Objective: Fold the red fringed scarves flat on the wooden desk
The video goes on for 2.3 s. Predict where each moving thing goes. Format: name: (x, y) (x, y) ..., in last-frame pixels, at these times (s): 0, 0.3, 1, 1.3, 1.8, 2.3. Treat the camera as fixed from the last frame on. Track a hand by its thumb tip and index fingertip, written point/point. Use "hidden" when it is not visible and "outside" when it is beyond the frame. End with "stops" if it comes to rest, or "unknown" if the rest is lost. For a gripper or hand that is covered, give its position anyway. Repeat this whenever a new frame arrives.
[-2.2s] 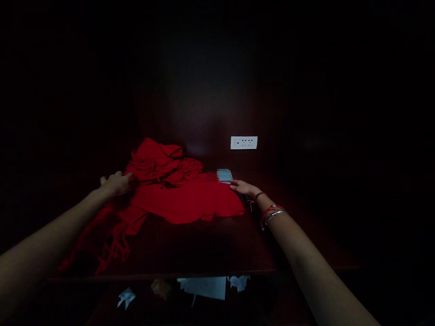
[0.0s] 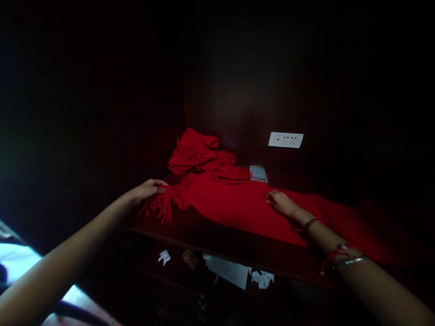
red fringed scarf: (251, 208) (257, 211) (262, 225) (258, 224) (261, 203) (230, 197)
left hand: (166, 188)/(169, 185) (168, 177)/(167, 176) (175, 194)/(172, 189) (189, 193)/(187, 183) (224, 189)/(226, 169) (179, 158)/(180, 157)
right hand: (269, 201)/(266, 200) (287, 204)/(285, 205) (283, 210)/(282, 210) (266, 204)/(263, 199) (245, 167)/(243, 162) (253, 200)/(250, 197)

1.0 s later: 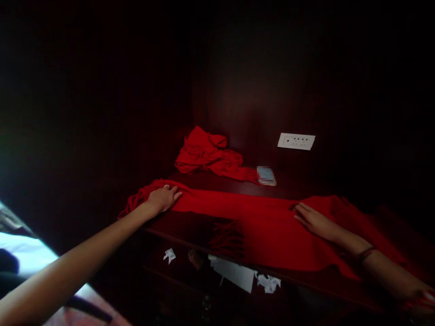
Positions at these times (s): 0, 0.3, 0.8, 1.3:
red fringed scarf: (272, 228) (267, 227) (274, 207) (239, 199)
left hand: (182, 193)/(179, 188) (196, 192)/(194, 182) (235, 190)/(236, 170) (189, 156)/(188, 155)
right hand: (293, 214)/(292, 214) (276, 207)/(273, 202) (258, 168)/(255, 163) (263, 202)/(259, 199)

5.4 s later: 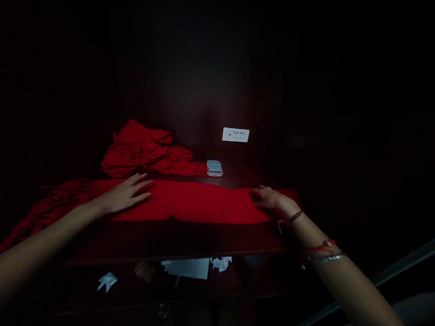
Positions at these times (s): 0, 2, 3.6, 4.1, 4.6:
red fringed scarf: (173, 200) (169, 205) (167, 198) (161, 198) (161, 202)
left hand: (147, 194)/(151, 182) (137, 185)/(143, 178) (153, 176)/(149, 182) (153, 180)/(144, 186) (188, 175)/(186, 174)
right hand: (256, 204)/(251, 192) (280, 168)/(277, 169) (261, 174)/(262, 174) (265, 175)/(265, 173) (253, 177)/(256, 172)

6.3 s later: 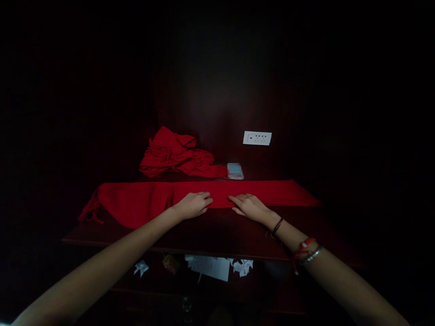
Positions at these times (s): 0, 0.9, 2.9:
red fringed scarf: (190, 189) (201, 192) (174, 201)
left hand: (207, 207)/(210, 205) (191, 207)/(198, 202) (204, 211)/(212, 199)
right hand: (234, 208)/(229, 198) (236, 205)/(223, 201) (267, 191)/(273, 186)

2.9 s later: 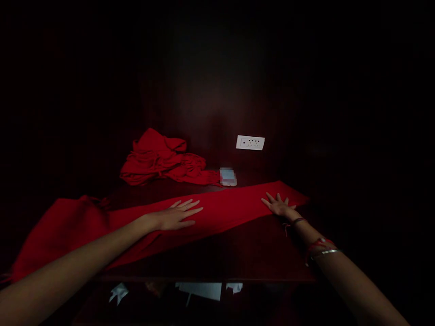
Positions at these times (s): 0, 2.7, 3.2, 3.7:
red fringed scarf: (160, 212) (233, 233) (239, 242) (231, 235)
right hand: (261, 198)/(267, 192) (242, 181)/(247, 173) (257, 220)/(254, 203) (242, 183)/(248, 174)

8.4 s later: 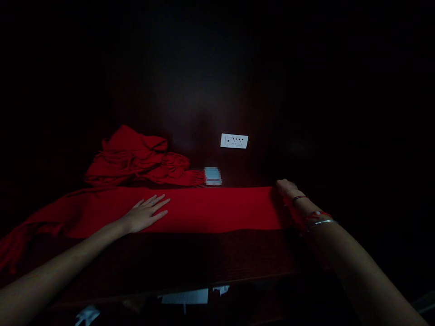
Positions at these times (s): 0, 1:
red fringed scarf: (173, 210) (161, 206)
left hand: (164, 213)/(168, 199) (204, 230)/(214, 219)
right hand: (271, 191)/(272, 190) (250, 229)/(244, 223)

